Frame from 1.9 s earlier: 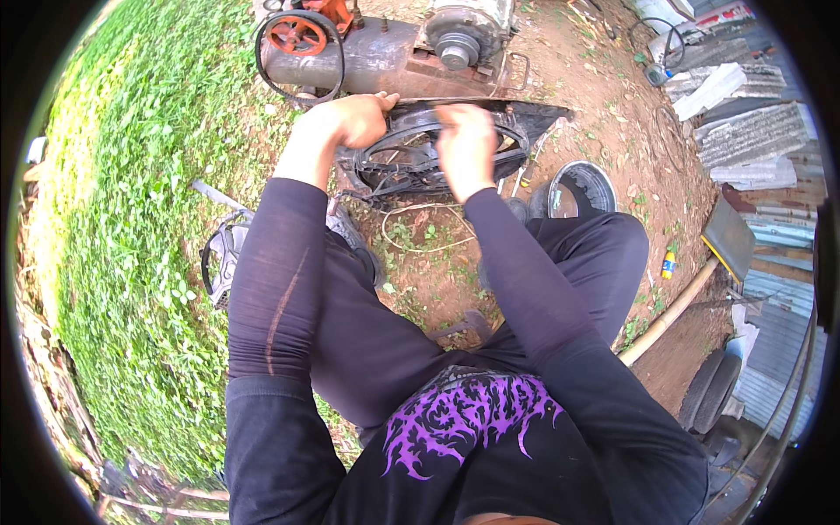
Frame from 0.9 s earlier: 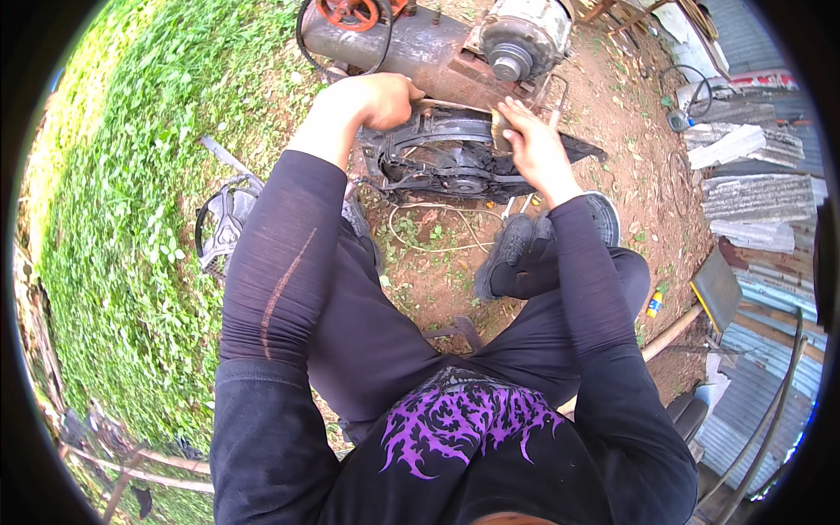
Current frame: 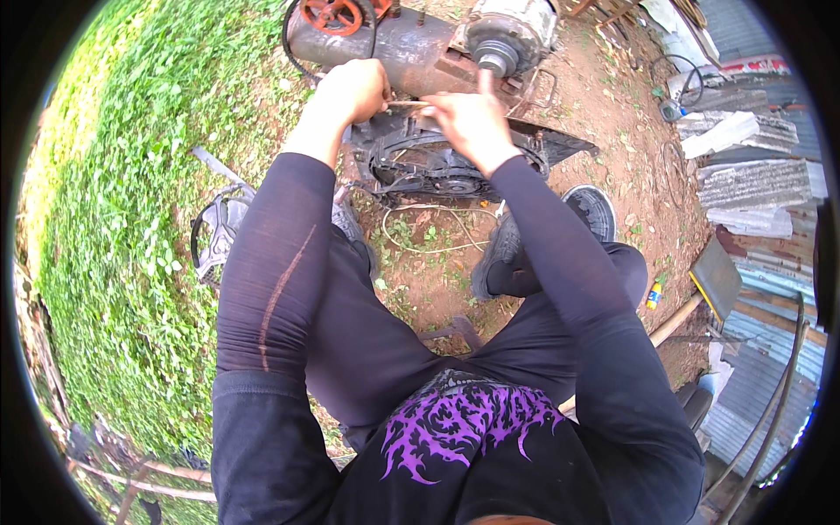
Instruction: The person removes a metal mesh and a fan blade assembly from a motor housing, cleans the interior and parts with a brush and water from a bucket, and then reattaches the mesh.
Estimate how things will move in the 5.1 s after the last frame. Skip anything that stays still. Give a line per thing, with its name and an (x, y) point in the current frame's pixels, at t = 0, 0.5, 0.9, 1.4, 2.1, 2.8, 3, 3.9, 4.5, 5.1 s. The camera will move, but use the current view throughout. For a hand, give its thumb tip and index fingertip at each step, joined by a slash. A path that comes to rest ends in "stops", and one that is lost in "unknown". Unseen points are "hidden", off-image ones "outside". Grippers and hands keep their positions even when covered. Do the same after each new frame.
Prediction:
black fan housing with metal plate: (450, 156) (447, 154) (447, 154) (453, 155) (451, 157) (449, 156) (452, 158) (463, 162) (468, 155) (469, 150)
brown piece of sandpaper: (428, 117) (481, 126) (484, 131) hidden hidden hidden hidden hidden (581, 146) (571, 141)
right hand: (433, 111)/(430, 102) (478, 120)/(475, 110) (486, 123)/(480, 115) (496, 118)/(492, 113) (429, 125)/(441, 113) (462, 124)/(456, 102) (534, 135)/(532, 125) (549, 146)/(542, 132) (581, 150)/(576, 131) (577, 146)/(571, 127)

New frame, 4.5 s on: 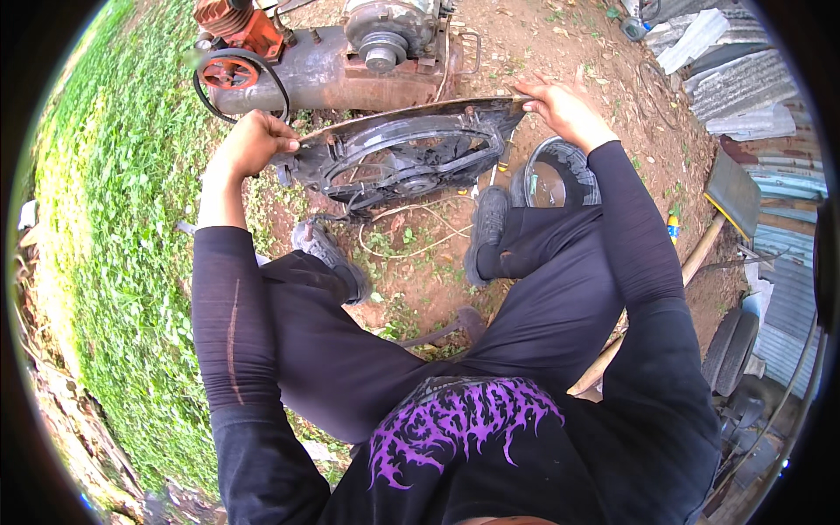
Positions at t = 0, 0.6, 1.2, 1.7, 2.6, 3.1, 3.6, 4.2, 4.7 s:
black fan housing with metal plate: (400, 155) (399, 149) (402, 147) (398, 150) (382, 164) (382, 163) (382, 163) (389, 158) (391, 153)
brown piece of sandpaper: (522, 100) (511, 99) (503, 95) (499, 96) hidden hidden hidden hidden hidden
left hand: (293, 151)/(293, 142) (293, 148)/(294, 138) (294, 144)/(295, 137) (294, 149)/(294, 140) (305, 147)/(308, 137) (303, 145)/(307, 133) (299, 148)/(302, 136) (298, 147)/(299, 136) (300, 136)/(300, 126)
right hand: (524, 105)/(513, 86) (518, 101)/(506, 84) (498, 100)/(493, 83) (497, 97)/(488, 84) (356, 135)/(349, 113) (379, 127)/(377, 101) (353, 128)/(348, 109) (346, 132)/(336, 110) (458, 99)/(449, 81)

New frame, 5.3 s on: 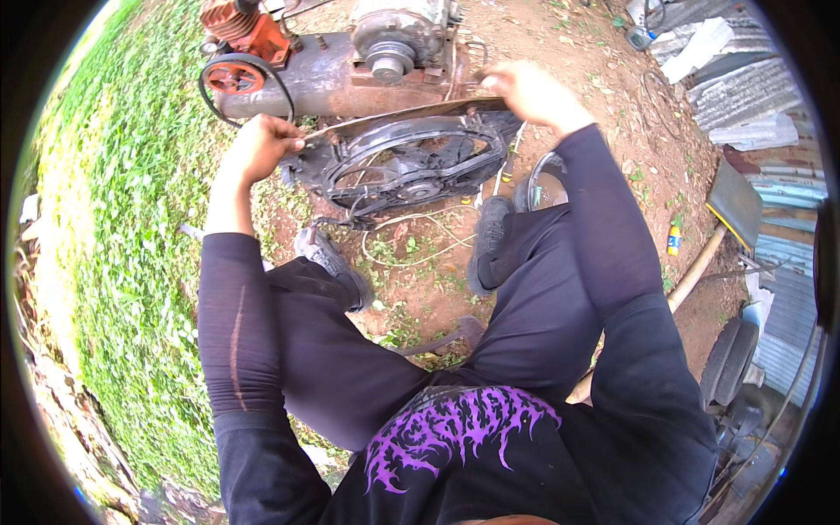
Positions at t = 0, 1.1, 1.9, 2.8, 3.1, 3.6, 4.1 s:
black fan housing with metal plate: (404, 157) (431, 135) (406, 150) (392, 156) (396, 159) (396, 172) (395, 167)
brown piece of sandpaper: hidden (541, 218) (455, 83) (392, 105) (354, 119) (403, 120) (451, 107)
left hand: (297, 148)/(297, 137) (356, 105)/(334, 104) (349, 107)/(348, 99) (318, 121)/(332, 96) (312, 126)/(336, 94) (326, 159)/(331, 136) (329, 149)/(324, 137)
right hand: (491, 82)/(489, 71) (543, 204)/(538, 201) (453, 83)/(454, 75) (398, 107)/(403, 97) (361, 119)/(366, 108) (401, 122)/(394, 119) (440, 87)/(441, 89)

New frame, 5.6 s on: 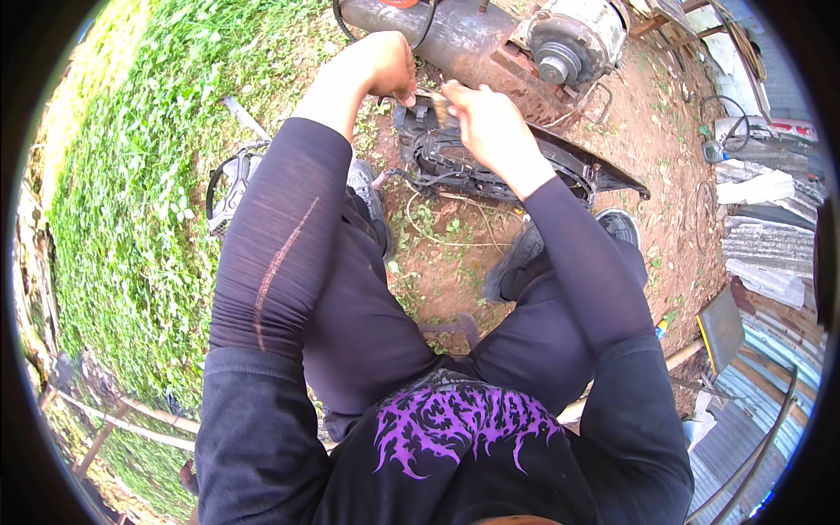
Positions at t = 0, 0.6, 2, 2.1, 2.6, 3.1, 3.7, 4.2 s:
brown piece of sandpaper: (445, 109) (473, 92) (506, 100) (506, 99) (503, 102) (439, 97) (465, 99) (507, 105)
left hand: (404, 104)/(407, 87) (417, 85)/(414, 73) (457, 93)/(425, 77) (458, 93)/(426, 77) (452, 98)/(422, 83) (425, 93)/(426, 84) stops
right hand: (458, 110)/(446, 91) (482, 92)/(474, 85) (513, 102)/(515, 97) (512, 103)/(513, 97) (509, 107)/(512, 98) (446, 97)/(444, 87) (472, 105)/(466, 94) (513, 111)/(507, 100)

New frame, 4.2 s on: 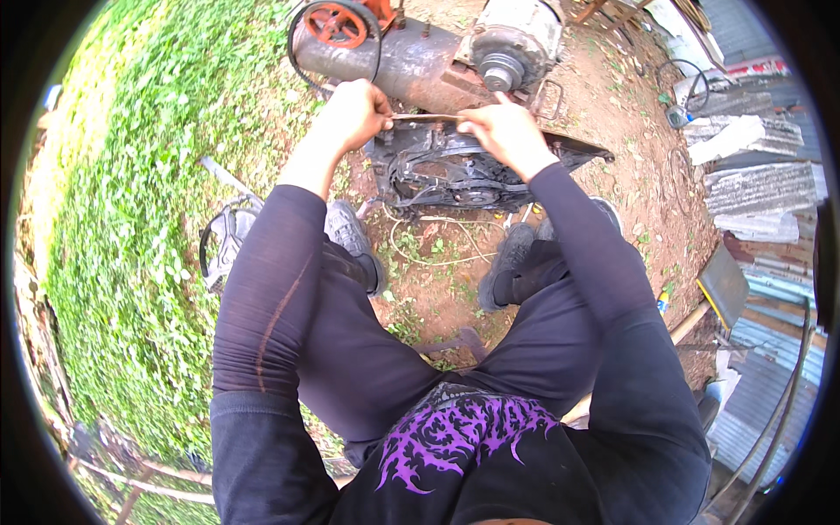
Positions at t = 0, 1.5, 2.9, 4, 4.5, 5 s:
black fan housing with metal plate: (462, 164) (467, 167) (477, 159) (471, 155) (488, 156) (483, 154)
brown piece of sandpaper: (462, 122) hidden (566, 138) (541, 245) (552, 247) (530, 90)
left hand: (387, 122)/(384, 115) (374, 130)/(369, 122) (370, 121)/(363, 114) (349, 114)/(345, 107) (380, 121)/(368, 104) (494, 112)/(451, 90)
right hand: (468, 126)/(461, 117) (491, 131)/(482, 122) (568, 141)/(562, 130) (542, 242)/(546, 248) (557, 238)/(554, 233) (539, 96)/(530, 89)

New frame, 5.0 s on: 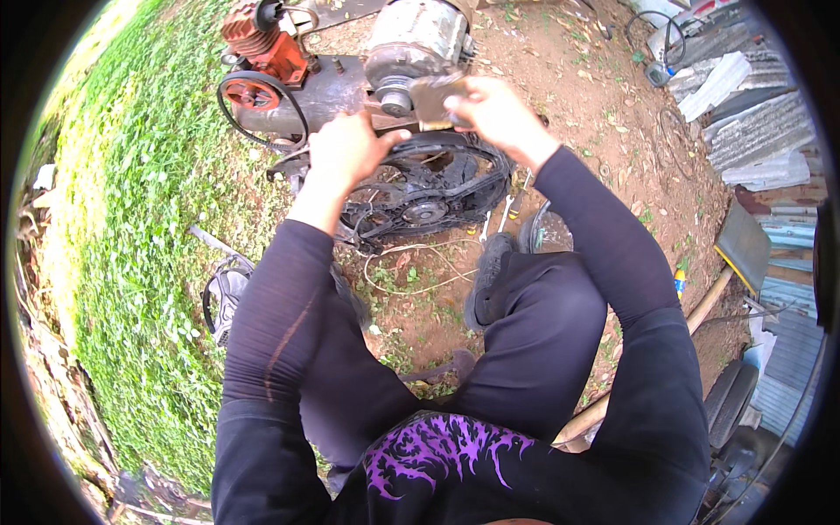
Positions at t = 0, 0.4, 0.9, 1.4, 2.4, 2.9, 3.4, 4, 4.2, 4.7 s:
black fan housing with metal plate: (409, 184) (406, 192) (403, 198) (405, 198) (421, 189) (404, 193) (391, 197) (378, 205) (376, 203) (390, 206)
brown piece of sandpaper: (437, 101) (440, 129) (478, 113) (450, 148) (412, 134) (448, 135) (371, 159) (347, 169) (432, 158) (486, 149)
left hand: (407, 138)/(364, 126) (415, 154)/(390, 138) (424, 163)/(400, 148) (418, 163)/(391, 153) (326, 168)/(335, 152) (332, 166)/(305, 162) (300, 180)/(310, 159) (290, 185)/(289, 176) (292, 183)/(291, 175) (308, 189)/(300, 178)
right hand: (447, 105)/(440, 99) (454, 135)/(455, 126) (479, 119)/(490, 110) (450, 155)/(457, 144) (418, 172)/(402, 133) (444, 149)/(452, 113) (387, 167)/(372, 141) (347, 165)/(341, 154) (421, 152)/(420, 140) (497, 143)/(506, 131)

